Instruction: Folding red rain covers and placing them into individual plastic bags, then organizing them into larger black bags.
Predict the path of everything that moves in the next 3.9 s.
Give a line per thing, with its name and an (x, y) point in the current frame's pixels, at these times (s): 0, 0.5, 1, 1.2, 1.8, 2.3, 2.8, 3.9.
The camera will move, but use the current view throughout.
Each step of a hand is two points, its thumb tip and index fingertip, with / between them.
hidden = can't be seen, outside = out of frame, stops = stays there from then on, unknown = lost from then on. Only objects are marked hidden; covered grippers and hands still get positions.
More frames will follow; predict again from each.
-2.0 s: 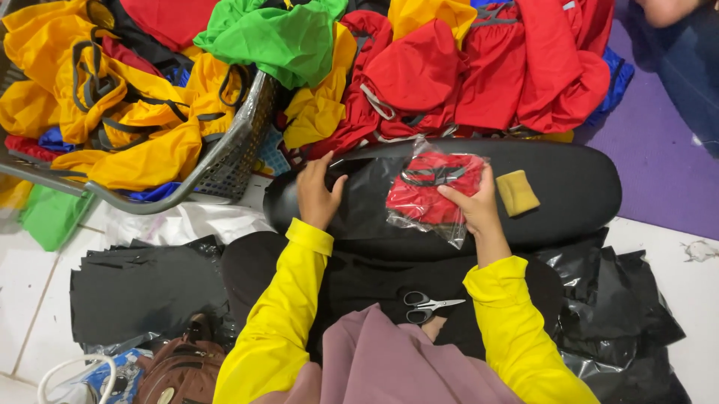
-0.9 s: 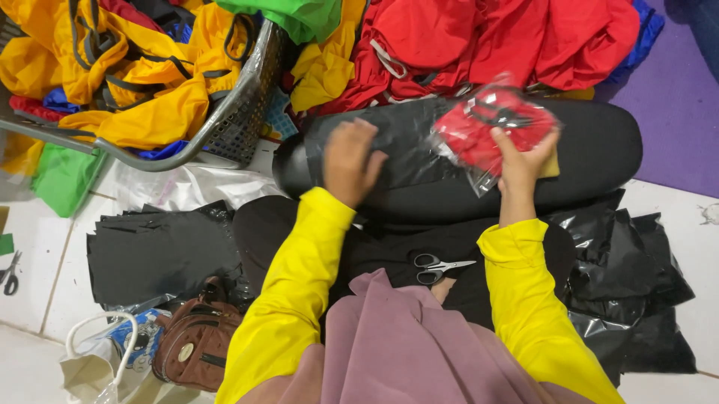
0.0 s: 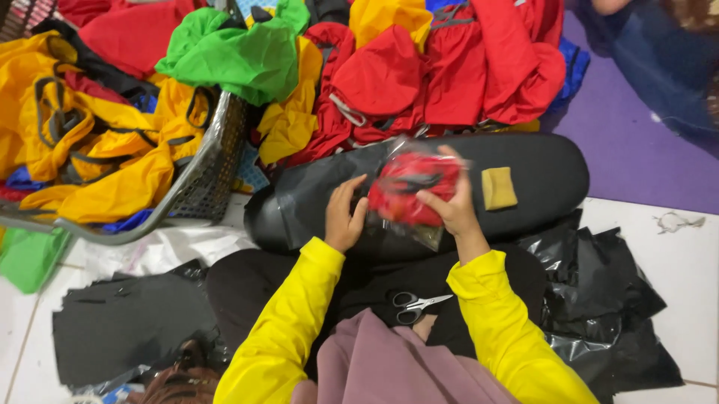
red rain cover packed in clear plastic bag: (413, 189) (452, 165) (448, 170) (455, 199) (465, 206) (464, 238) (450, 192) (468, 162)
black plastic mailer bag: (326, 200) (344, 197) (353, 206) (350, 202) (391, 194) (405, 205) (352, 205) (385, 203)
left hand: (364, 199)/(365, 177) (399, 237)/(398, 232) (398, 253)/(402, 242) (381, 234)/(388, 226) (337, 246)/(339, 239) (413, 235)/(412, 226) (315, 179)/(323, 155) (382, 223)/(368, 184)
right hand: (420, 193)/(448, 145) (457, 160)/(491, 142) (468, 158)/(479, 145) (487, 192)/(462, 146) (457, 223)/(441, 157) (481, 200)/(457, 141) (471, 177)/(455, 160) (477, 157)/(504, 145)

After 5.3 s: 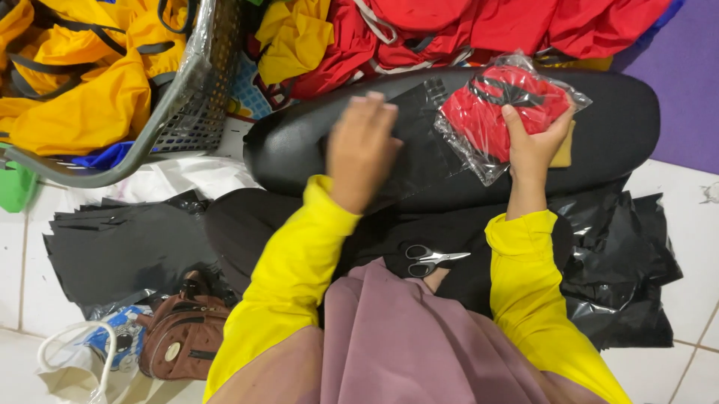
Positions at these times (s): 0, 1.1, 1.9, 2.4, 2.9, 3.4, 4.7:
red rain cover packed in clear plastic bag: (506, 112) (473, 130) (463, 173) (444, 173) (438, 189) (424, 190) (414, 184)
black plastic mailer bag: (410, 146) (386, 143) (374, 148) (355, 150) (338, 113) (366, 103) (360, 105)
left hand: (395, 141)/(393, 107) (423, 146)/(420, 122) (413, 149)/(426, 148) (400, 148)/(411, 135) (413, 150)/(430, 128) (411, 152)/(436, 133) (407, 147)/(396, 143)
right hand: (501, 106)/(554, 90) (464, 142)/(502, 98) (495, 184)/(476, 114) (442, 148)/(447, 113) (438, 152)/(428, 143) (430, 158)/(437, 152) (439, 142)/(444, 135)

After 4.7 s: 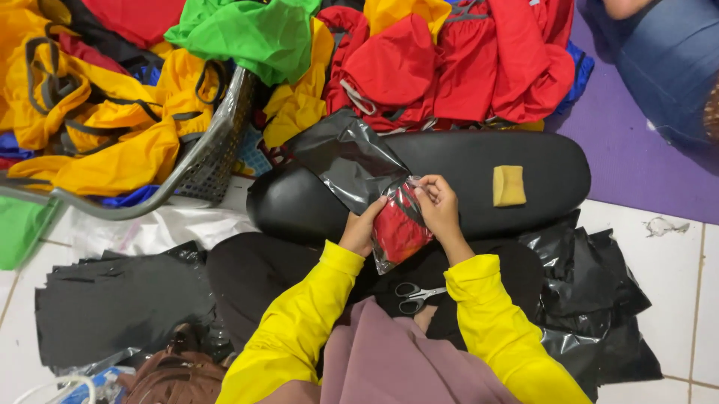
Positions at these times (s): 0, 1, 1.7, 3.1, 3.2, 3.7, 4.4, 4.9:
red rain cover packed in clear plastic bag: (400, 224) (390, 256) (384, 217) (385, 220) (387, 213) (382, 228) hidden hidden
black plastic mailer bag: (351, 160) (367, 189) (378, 164) (394, 166) (390, 165) (385, 176) (394, 184) (385, 204)
left hand: (391, 191)/(382, 191) (383, 229)/(379, 222) (388, 227)/(384, 200) (356, 230)/(371, 227) (359, 232)/(377, 234) (391, 243)/(391, 249) (393, 257)/(395, 257) (317, 227)/(322, 208)
right hand: (418, 189)/(421, 183) (420, 242)/(424, 230) (392, 238)/(383, 215) (376, 233)/(373, 217) (373, 226)/(372, 210) (369, 242)/(365, 228) (386, 233)/(393, 236) (400, 275)/(381, 266)

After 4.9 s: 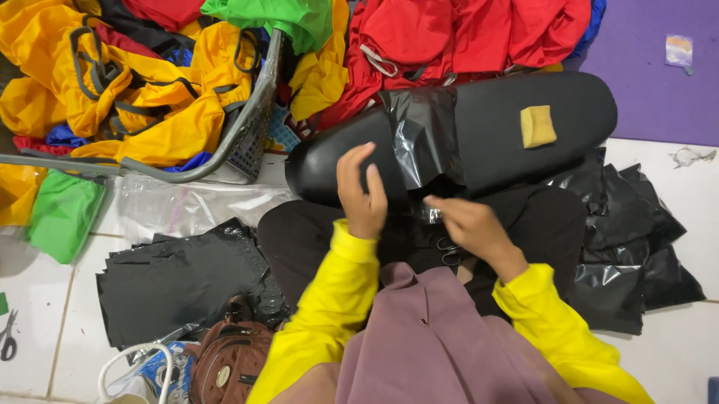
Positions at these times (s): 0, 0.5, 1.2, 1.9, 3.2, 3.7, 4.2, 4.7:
black plastic mailer bag: (425, 144) (426, 146) (434, 149) (435, 150) (430, 125) (429, 132) (430, 159) (438, 148)
left hand: (367, 166)/(371, 145) (401, 167)/(405, 167) (390, 169)/(406, 162) (398, 160)/(392, 177) (437, 162)/(437, 135) (438, 163)/(436, 137) (419, 159)/(390, 115) (414, 159)/(432, 142)
right hand: (446, 212)/(427, 204) (452, 167)/(444, 164) (458, 177)/(455, 172) (463, 150)/(468, 169) (416, 164)/(424, 125) (418, 164)/(425, 127) (436, 166)/(447, 123) (434, 205)/(442, 180)

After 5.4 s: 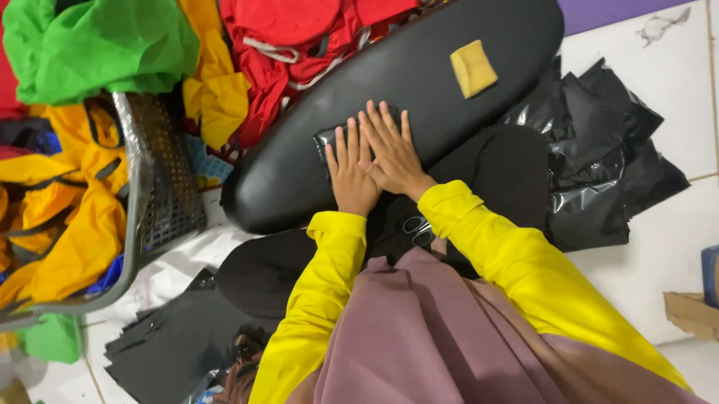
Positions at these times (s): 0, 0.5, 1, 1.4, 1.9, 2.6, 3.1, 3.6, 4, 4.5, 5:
black plastic mailer bag: (359, 141) (359, 141) (360, 144) (384, 145) (612, 115) (601, 121) stops
red rain cover with light grey trim: (286, 18) (286, 18) (286, 18) (286, 18) (286, 18) (286, 18) (292, 33) (324, 125) (342, 192) (367, 269) (344, 172)
left hand: (381, 154)/(364, 125) (380, 155)/(364, 126) (374, 175)/(357, 159) (368, 182)/(351, 164) (366, 161)/(349, 154) (317, 112)/(313, 116) (312, 110)/(308, 109) (333, 129)/(313, 102) (380, 261)/(370, 219) (348, 188)/(356, 180) (308, 149)/(298, 133)
right hand: (355, 163)/(360, 115) (355, 165)/(358, 117) (366, 165)/(364, 132) (402, 160)/(413, 137) (646, 136)/(670, 138) (316, 64)/(314, 43) (321, 75)/(324, 80) (342, 215)/(338, 199) (375, 173)/(382, 148) (394, 339)/(372, 274) (462, 79)/(475, 63)

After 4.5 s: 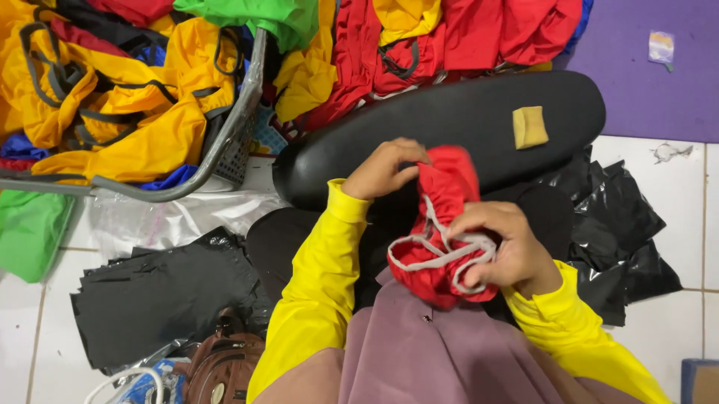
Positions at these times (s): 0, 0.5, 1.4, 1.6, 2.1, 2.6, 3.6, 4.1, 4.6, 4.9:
red rain cover with light grey trim: (444, 230) (423, 157) (419, 150) (418, 149) (415, 151) (405, 149) (411, 142) (406, 148) (404, 139) (401, 138)
black-handled scissors: (453, 249) (453, 249) (453, 249) (451, 247) (450, 225) (442, 118) (423, 121) (468, 107) (425, 130) (417, 141)
left hand: (424, 170)/(433, 166) (393, 131)/(395, 111) (396, 126)/(395, 121) (401, 117)/(404, 115) (394, 110)/(396, 117) (396, 108)/(401, 122) (404, 114)/(407, 122) (397, 117)/(403, 126) (391, 112)/(397, 105) (390, 114)/(393, 107)
right hand: (464, 294)/(447, 236) (531, 123)/(547, 113) (443, 216)/(443, 208) (464, 262)/(457, 248) (454, 224)/(446, 214) (446, 111)/(461, 85) (421, 125)/(424, 101) (453, 119)/(446, 105) (415, 124)/(414, 102) (410, 141)/(414, 119)

